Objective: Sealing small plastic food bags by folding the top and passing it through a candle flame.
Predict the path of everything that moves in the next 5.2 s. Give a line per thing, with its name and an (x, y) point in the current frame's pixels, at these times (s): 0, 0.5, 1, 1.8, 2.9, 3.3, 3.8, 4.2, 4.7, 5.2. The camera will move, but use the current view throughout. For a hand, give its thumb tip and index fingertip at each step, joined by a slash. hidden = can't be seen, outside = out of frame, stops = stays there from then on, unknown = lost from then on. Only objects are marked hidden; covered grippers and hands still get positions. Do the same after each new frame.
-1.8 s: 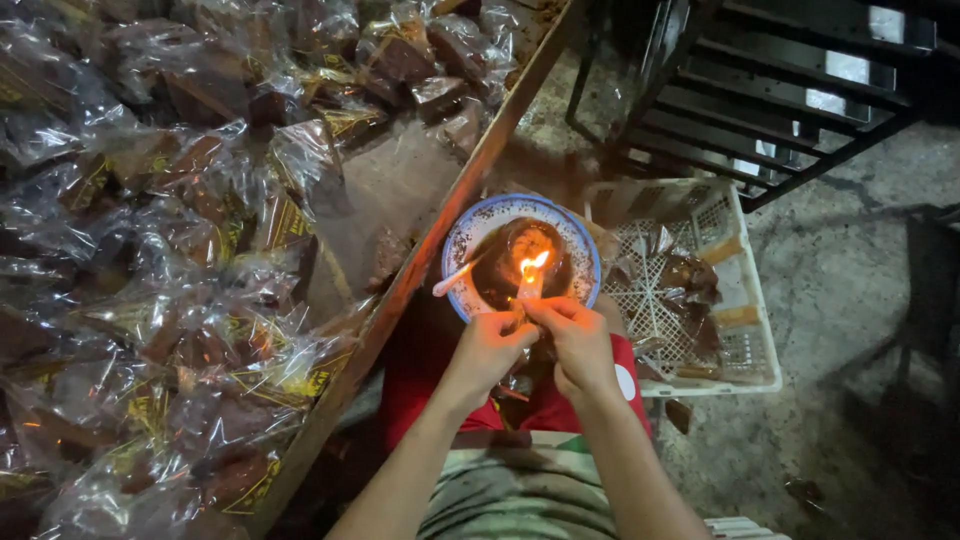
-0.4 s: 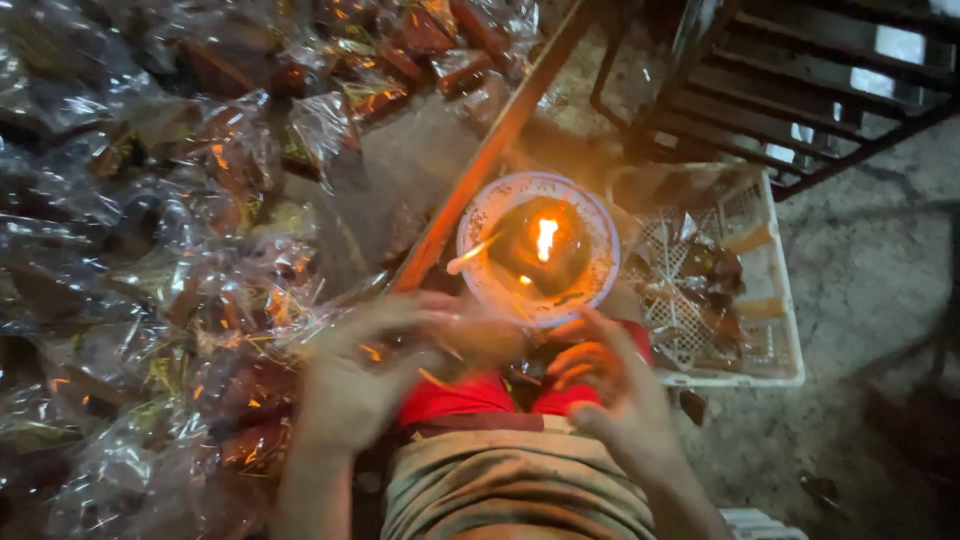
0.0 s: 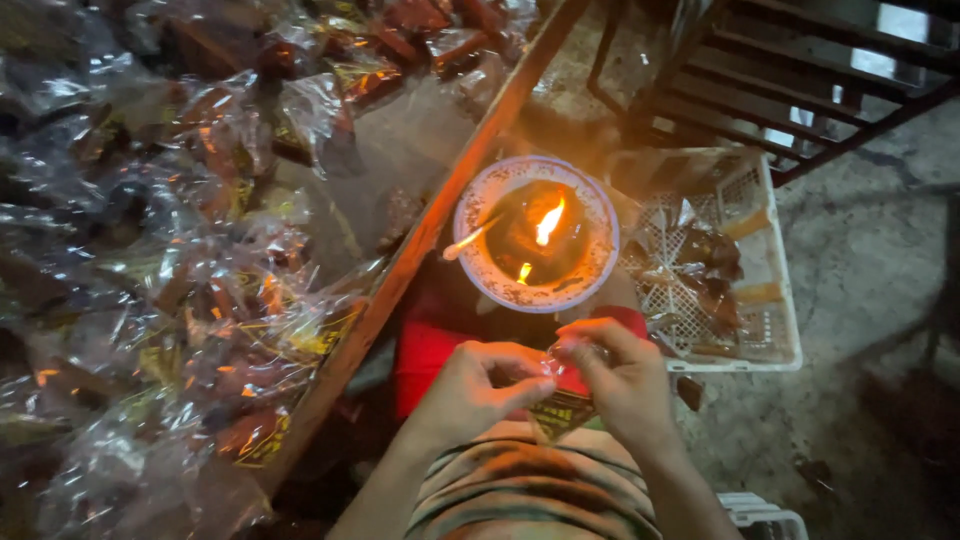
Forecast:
clear bag with brown cake: (558, 399) (553, 340) (533, 324) (531, 295) hidden hidden hidden hidden hidden hidden
clear bag with brown cake: (317, 120) (317, 120) (317, 120) (317, 120) (306, 115) (349, 142) (573, 354) (559, 375) (554, 348) (550, 304)
left hand: (552, 386)/(555, 382) (542, 334)/(543, 325) (506, 291)/(508, 289) (548, 269)/(528, 305) (317, 124)/(321, 120) (392, 138)/(352, 117) (548, 355)/(558, 366) (533, 367)/(540, 368) (514, 327)/(521, 322) (553, 301)/(556, 296)
right hand: (564, 346)/(560, 338) (593, 333)/(611, 301) (568, 323)/(577, 345) (601, 305)/(601, 309) (705, 344)/(665, 341) (614, 354)/(627, 318) (603, 331)/(584, 343) (578, 385)/(567, 347) (592, 338)/(609, 290) (666, 329)/(643, 315)

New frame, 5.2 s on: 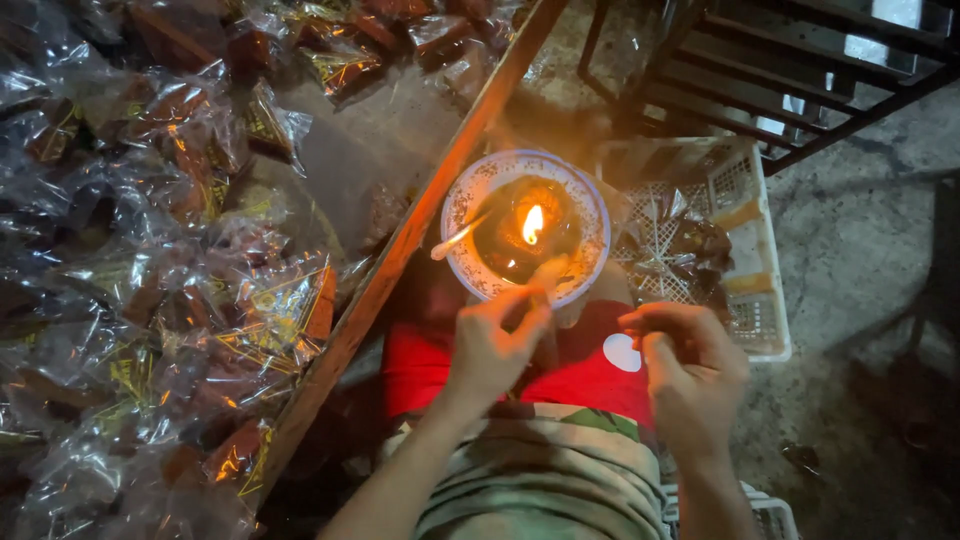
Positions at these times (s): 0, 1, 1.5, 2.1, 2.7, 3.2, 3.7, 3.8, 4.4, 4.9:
clear bag with brown cake: (540, 307) (561, 351) hidden hidden hidden hidden hidden hidden hidden hidden
clear bag with brown cake: hidden hidden hidden (213, 218) (514, 384) (540, 376) (556, 403) (558, 399) (555, 356) (540, 356)
left hand: (543, 305)/(546, 298) (549, 370)/(575, 319) (483, 282)/(473, 246) (243, 207)/(223, 206) (528, 347)/(513, 355) (515, 361)/(531, 335) (553, 389)/(545, 397) (559, 383)/(546, 388) (522, 359)/(526, 339) (516, 343)/(519, 355)
right hand: (658, 333)/(635, 320) (574, 345)/(584, 358) (753, 336)/(731, 352) (655, 334)/(653, 331) (527, 386)/(513, 357) (569, 455)/(568, 362) (623, 397)/(611, 329) (563, 407)/(566, 367) (601, 358)/(613, 339) (569, 352)/(582, 358)

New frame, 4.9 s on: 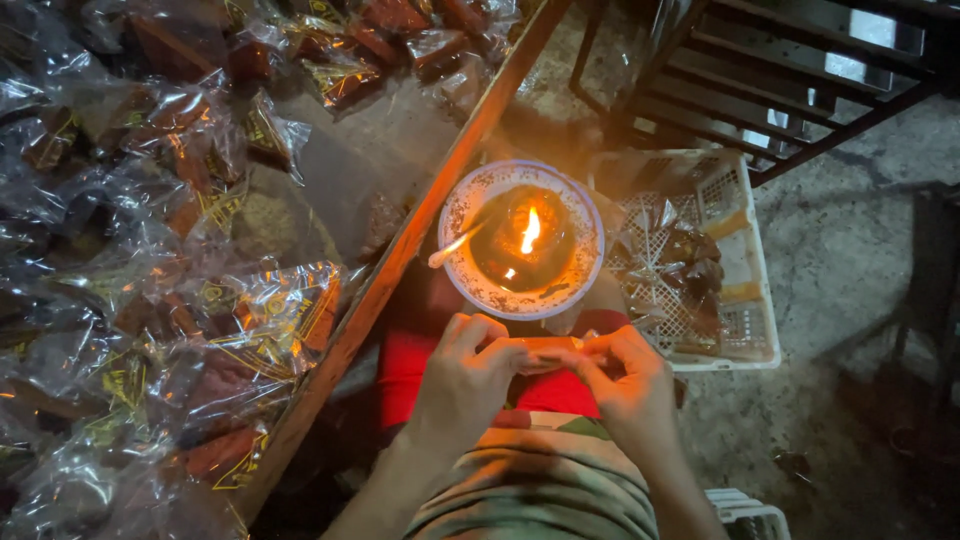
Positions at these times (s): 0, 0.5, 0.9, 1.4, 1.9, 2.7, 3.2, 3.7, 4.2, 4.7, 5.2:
clear bag with brown cake: (540, 360) (550, 363) (522, 305) (563, 336) (572, 389) hidden hidden hidden hidden hidden hidden
clear bag with brown cake: (298, 305) (298, 305) (298, 305) (298, 305) (298, 305) (299, 300) (329, 280) (525, 422) (547, 388) (530, 366) (540, 399)
left hand: (516, 347)/(519, 359) (551, 358)/(543, 332) (530, 275)/(539, 308) (576, 329)/(570, 344) (548, 406)/(599, 334) (310, 308)/(300, 289) (308, 263)/(281, 211) (531, 406)/(540, 397) (526, 358)/(517, 321) (503, 339)/(520, 314) (539, 391)/(542, 384)
right hand: (568, 356)/(580, 363) (558, 352)/(579, 355) (634, 339)/(646, 359) (563, 320)/(566, 318) (568, 364)/(558, 365) (628, 339)/(622, 335) (576, 376)/(572, 341) (568, 406)/(546, 412) (545, 414)/(587, 306) (540, 402)/(566, 374) (595, 371)/(595, 377)

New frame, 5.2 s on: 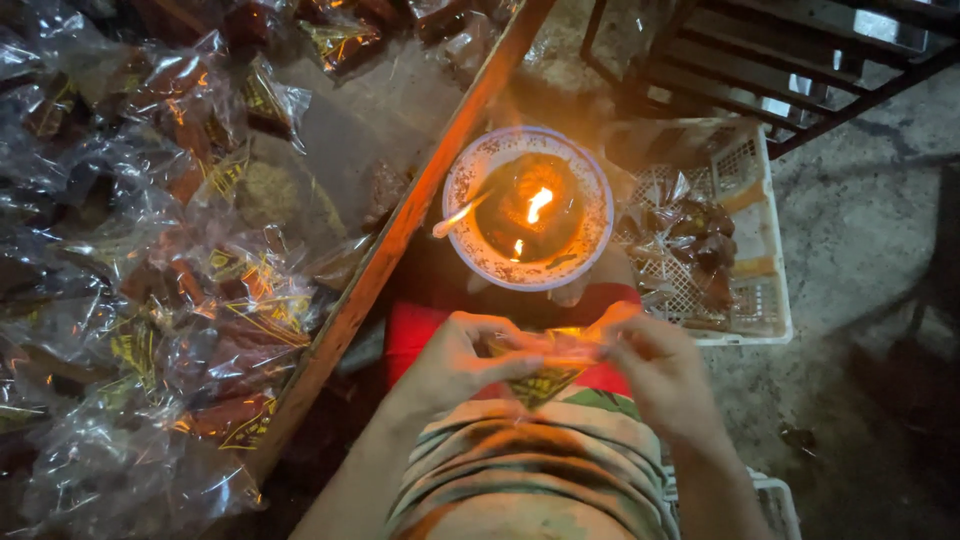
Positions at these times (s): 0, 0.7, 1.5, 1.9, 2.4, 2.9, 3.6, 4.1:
clear bag with brown cake: (543, 369) (552, 337) (549, 326) (526, 280) (555, 303) (575, 348) hidden hidden
clear bag with brown cake: (249, 273) (249, 273) (249, 273) (249, 273) (249, 273) (249, 273) (260, 273) (141, 223)
left hand: (541, 361)/(545, 354) (535, 326)/(530, 325) (549, 361)/(556, 320) (531, 264)/(517, 312) (563, 302)/(565, 291) (568, 376)/(586, 305) (298, 291)/(285, 271) (75, 191)/(79, 194)
right hand: (600, 341)/(599, 348) (587, 338)/(607, 288) (585, 325)/(606, 333) (701, 325)/(714, 335) (599, 303)/(591, 290) (582, 325)/(572, 322) (651, 310)/(631, 307) (620, 333)/(615, 319)

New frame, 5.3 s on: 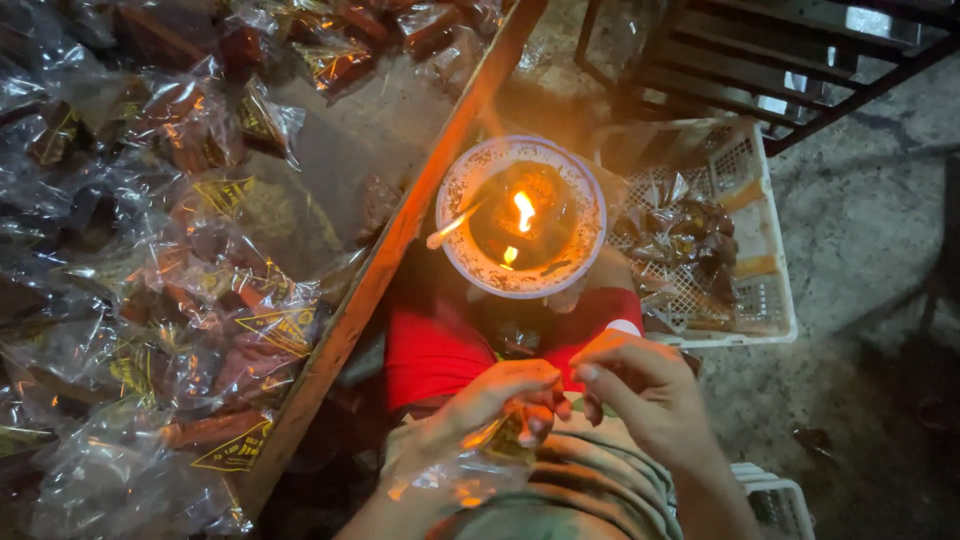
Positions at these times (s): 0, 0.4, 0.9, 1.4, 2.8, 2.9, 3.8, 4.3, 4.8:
clear bag with brown cake: (477, 450) (547, 419) (553, 381) (553, 362) (536, 344) (528, 343) (552, 339) (522, 278) (552, 297)
left hand: (557, 371)/(568, 395) (549, 360)/(578, 371) (548, 368)/(530, 363) (532, 362)/(532, 353) (535, 346)/(528, 333) (510, 332)/(504, 328) (559, 332)/(544, 322) (530, 253)/(540, 274) (563, 294)/(561, 314)
right hand: (581, 372)/(576, 380) (528, 442)/(531, 395) (592, 346)/(589, 349) (575, 373)/(593, 361) (570, 347)/(581, 330) (588, 338)/(589, 354) (588, 327)/(607, 320) (633, 330)/(639, 326) (592, 298)/(586, 293)

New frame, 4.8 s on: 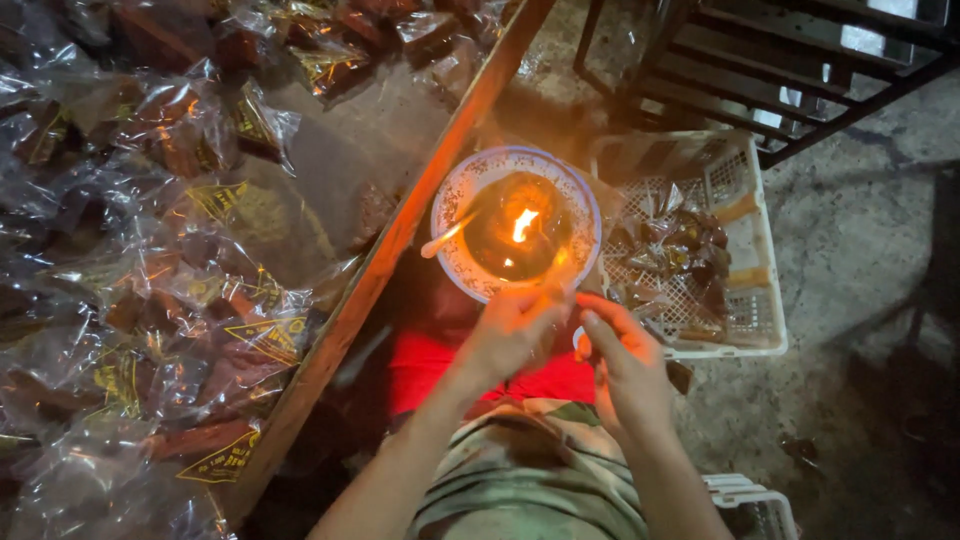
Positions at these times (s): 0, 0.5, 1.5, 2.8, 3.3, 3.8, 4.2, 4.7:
clear bag with brown cake: (546, 312) (543, 370) hidden hidden hidden hidden hidden hidden
clear bag with yellow label: (219, 202) (219, 202) (209, 210) (182, 206) (261, 224) (378, 278) (427, 286) (431, 295)
brown cake piece: (377, 208) (377, 208) (377, 208) (366, 215) (361, 227) (535, 359) (544, 350) (526, 349)
left hand: (557, 308)/(554, 328) (513, 387)/(546, 325) (205, 227)/(196, 226) (155, 223)/(185, 232) (290, 243)/(271, 237) (388, 280)/(394, 287) (439, 306)/(436, 299) (449, 314)/(444, 304)
right hand: (586, 313)/(580, 307) (556, 370)/(550, 358) (606, 348)/(600, 343) (350, 237)/(383, 193) (347, 267)/(353, 218) (526, 384)/(559, 351) (543, 367)/(560, 343) (527, 361)/(533, 349)

